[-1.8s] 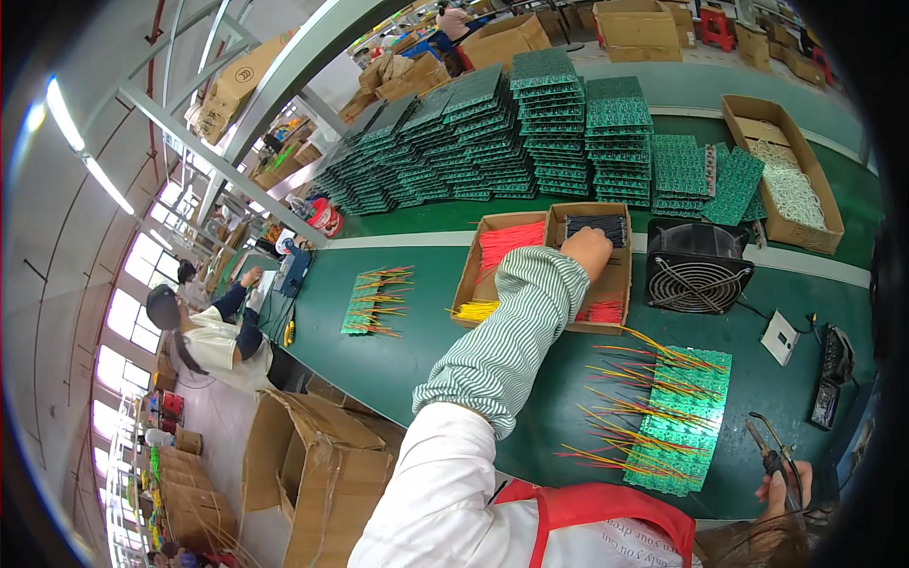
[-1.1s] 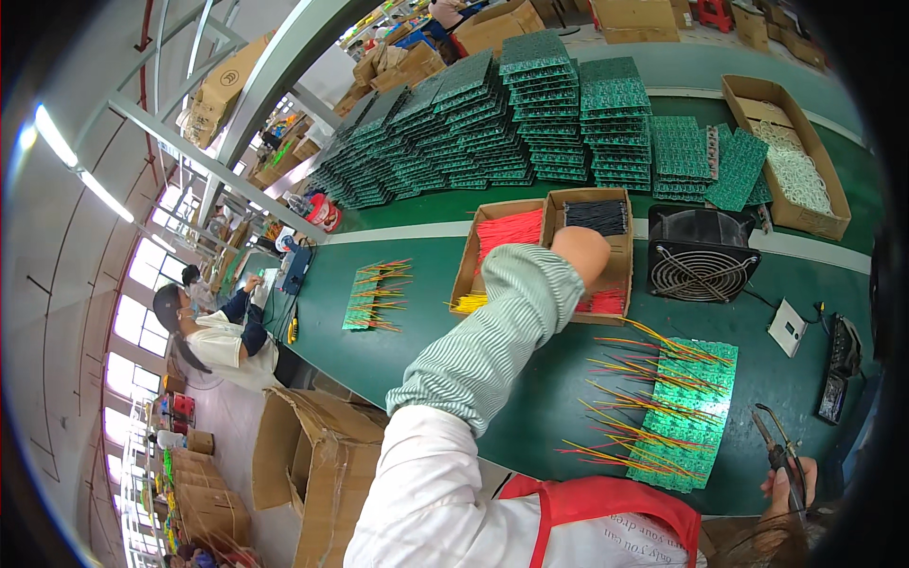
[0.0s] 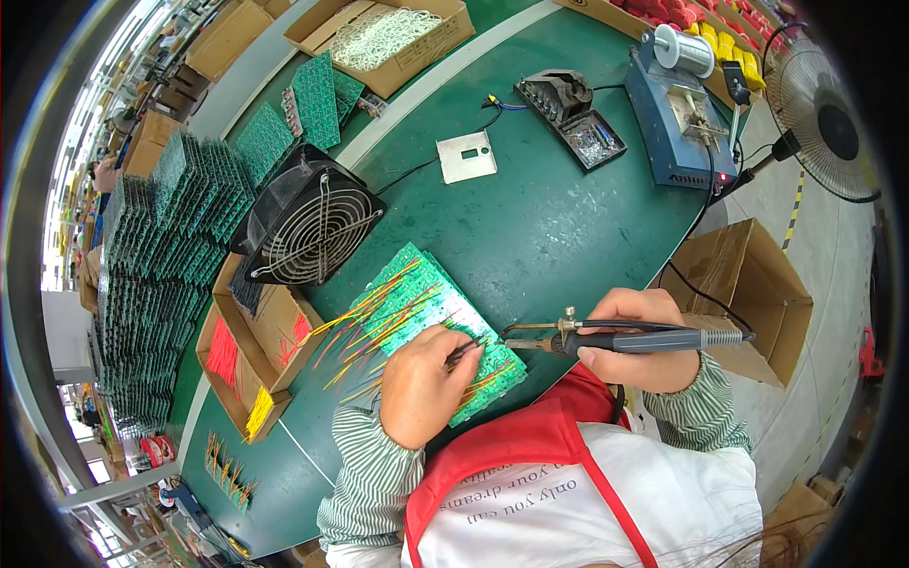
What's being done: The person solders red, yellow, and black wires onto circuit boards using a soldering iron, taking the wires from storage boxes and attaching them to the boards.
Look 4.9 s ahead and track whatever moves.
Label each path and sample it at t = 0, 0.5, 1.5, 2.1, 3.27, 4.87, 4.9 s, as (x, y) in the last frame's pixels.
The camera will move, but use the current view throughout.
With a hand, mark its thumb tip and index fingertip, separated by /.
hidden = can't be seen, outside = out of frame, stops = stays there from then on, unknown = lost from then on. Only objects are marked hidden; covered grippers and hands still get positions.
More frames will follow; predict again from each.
soldering iron with solder feeder: (621, 341) (619, 339) (587, 408) (572, 405) hidden (617, 379) (618, 378)
small bunch of black wires: (459, 355) (460, 353) (428, 422) (428, 421) (447, 413) (463, 400) (463, 400)
left hand: (475, 354)/(463, 348) (474, 353)/(463, 348) (442, 424)/(431, 417) (445, 424)/(435, 420) (462, 412)/(454, 407) (479, 395)/(470, 390) (479, 395)/(470, 391)
right hand: (586, 358)/(594, 337) (582, 355)/(589, 334) (553, 426)/(559, 406) (539, 423)/(544, 403) unknown

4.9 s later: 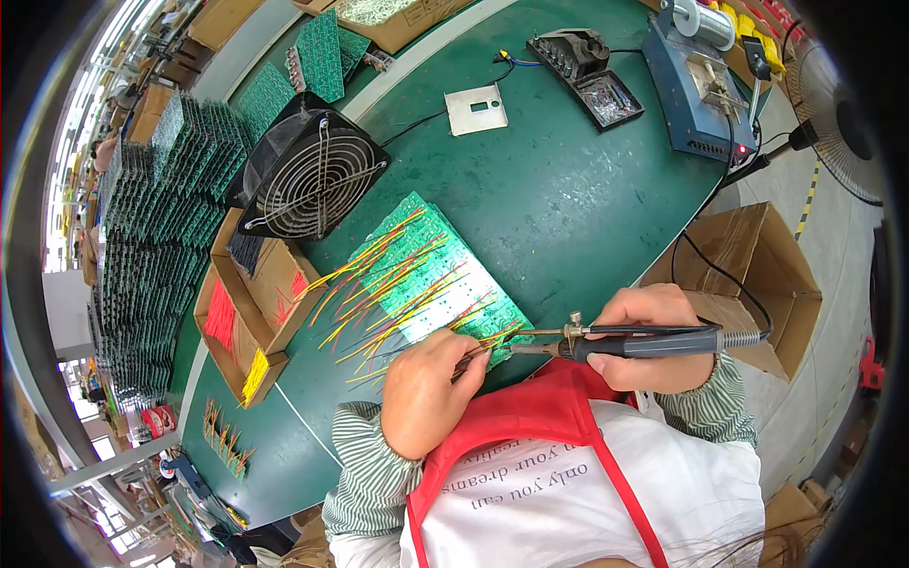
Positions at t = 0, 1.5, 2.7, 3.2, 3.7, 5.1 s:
soldering iron with solder feeder: (633, 345) (657, 333) (602, 252) (583, 245) (590, 255) (596, 254)
small bunch of black wires: (466, 362) (489, 344) (254, 236) hidden hidden hidden
small bunch of red wires: (295, 291) (295, 291) (295, 291) (293, 291) (298, 287) (265, 264)
left hand: (482, 358)/(473, 353) (505, 340)/(494, 338) (259, 241)/(255, 234) (308, 284)/(307, 281) (309, 286)/(308, 283) (284, 263)/(284, 259)

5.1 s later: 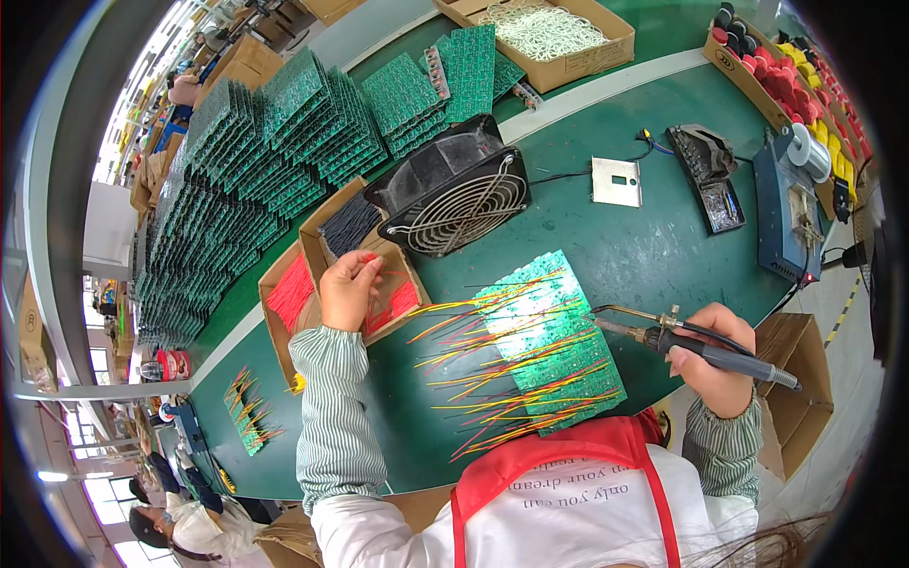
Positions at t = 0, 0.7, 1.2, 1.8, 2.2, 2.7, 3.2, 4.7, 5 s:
soldering iron with solder feeder: (696, 349) (697, 348) (702, 353) (701, 352) (700, 350) (648, 337) (612, 349) (622, 326) (639, 325)
small bunch of red wires: (368, 263) (365, 271) (360, 265) (352, 269) (353, 278) (573, 391) (565, 358) (472, 317) (454, 303)
left hand: (381, 264)/(380, 259) (376, 269)/(376, 268) (371, 267)/(374, 267) (363, 267)/(371, 268) (359, 277)/(366, 277) (566, 401)/(571, 385) (552, 368)/(556, 358) (487, 322)/(478, 320) (471, 310)/(467, 303)
right hand: (674, 354)/(685, 338) (675, 352)/(685, 338) (680, 358)/(689, 342) (680, 357)/(688, 342) (679, 353)/(687, 337) (617, 344)/(628, 319) (585, 353)/(596, 322) (586, 333)/(596, 315) (605, 332)/(614, 314)

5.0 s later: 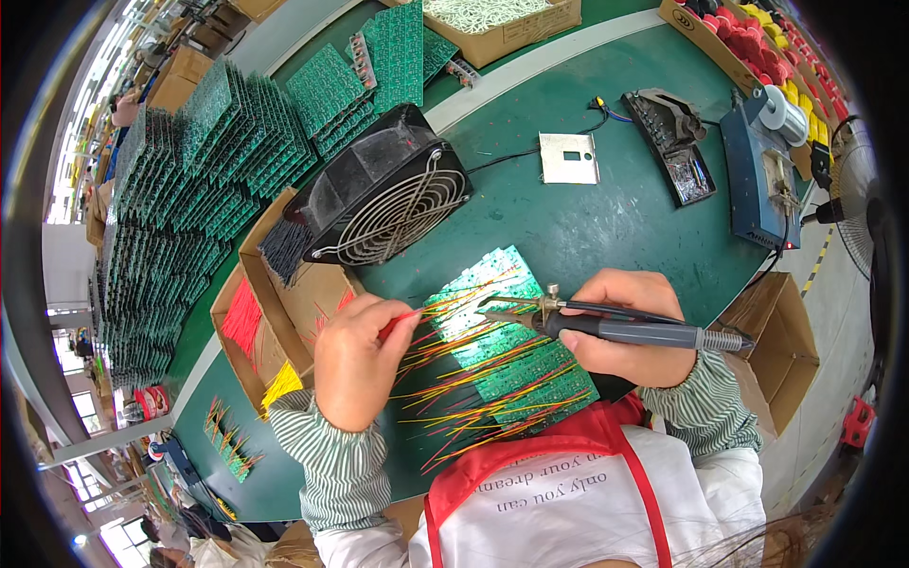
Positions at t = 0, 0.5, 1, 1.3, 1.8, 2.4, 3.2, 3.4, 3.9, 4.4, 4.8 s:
soldering iron with solder feeder: (608, 328) (606, 322) (627, 320) (640, 315) (633, 310) (634, 310) (648, 311) (649, 313) (661, 304) (662, 303) (663, 334)
small bunch of red wires: (396, 325) (444, 319) (432, 316) (467, 306) (467, 303) (461, 304) (462, 304) (438, 297) (489, 292) (489, 290) (432, 325)
left hand: (420, 323)/(415, 316) (461, 316)/(451, 312) (445, 312)/(439, 308) (478, 307)/(469, 300) (483, 301)/(472, 299) (481, 301)/(472, 299) (481, 299)/(472, 296) (460, 291)/(451, 287) (504, 291)/(495, 284) (506, 289)/(495, 284) (456, 318)/(453, 310)
right hand: (569, 339)/(578, 317) (566, 331)/(576, 312) (586, 327)/(596, 308) (601, 320)/(610, 302) (594, 317)/(603, 299) (594, 315)/(603, 297) (606, 316)/(615, 297) (606, 318)/(614, 298) (621, 310)/(630, 290) (624, 308)/(632, 288) (625, 340)/(635, 319)

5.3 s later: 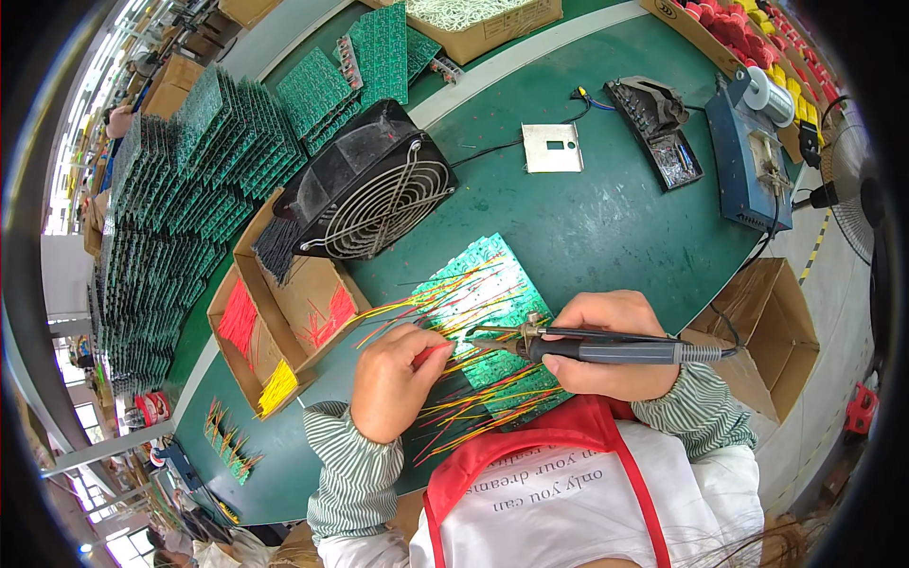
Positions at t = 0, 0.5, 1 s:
soldering iron with solder feeder: (594, 349) (592, 345) (622, 340)
small bunch of red wires: (426, 355) (428, 355) (446, 344)
left hand: (444, 352)/(438, 346) (445, 353)/(439, 347) (459, 342)/(453, 334)
right hand: (554, 362)/(560, 339) (555, 360)/(560, 337) (581, 351)/(590, 331)

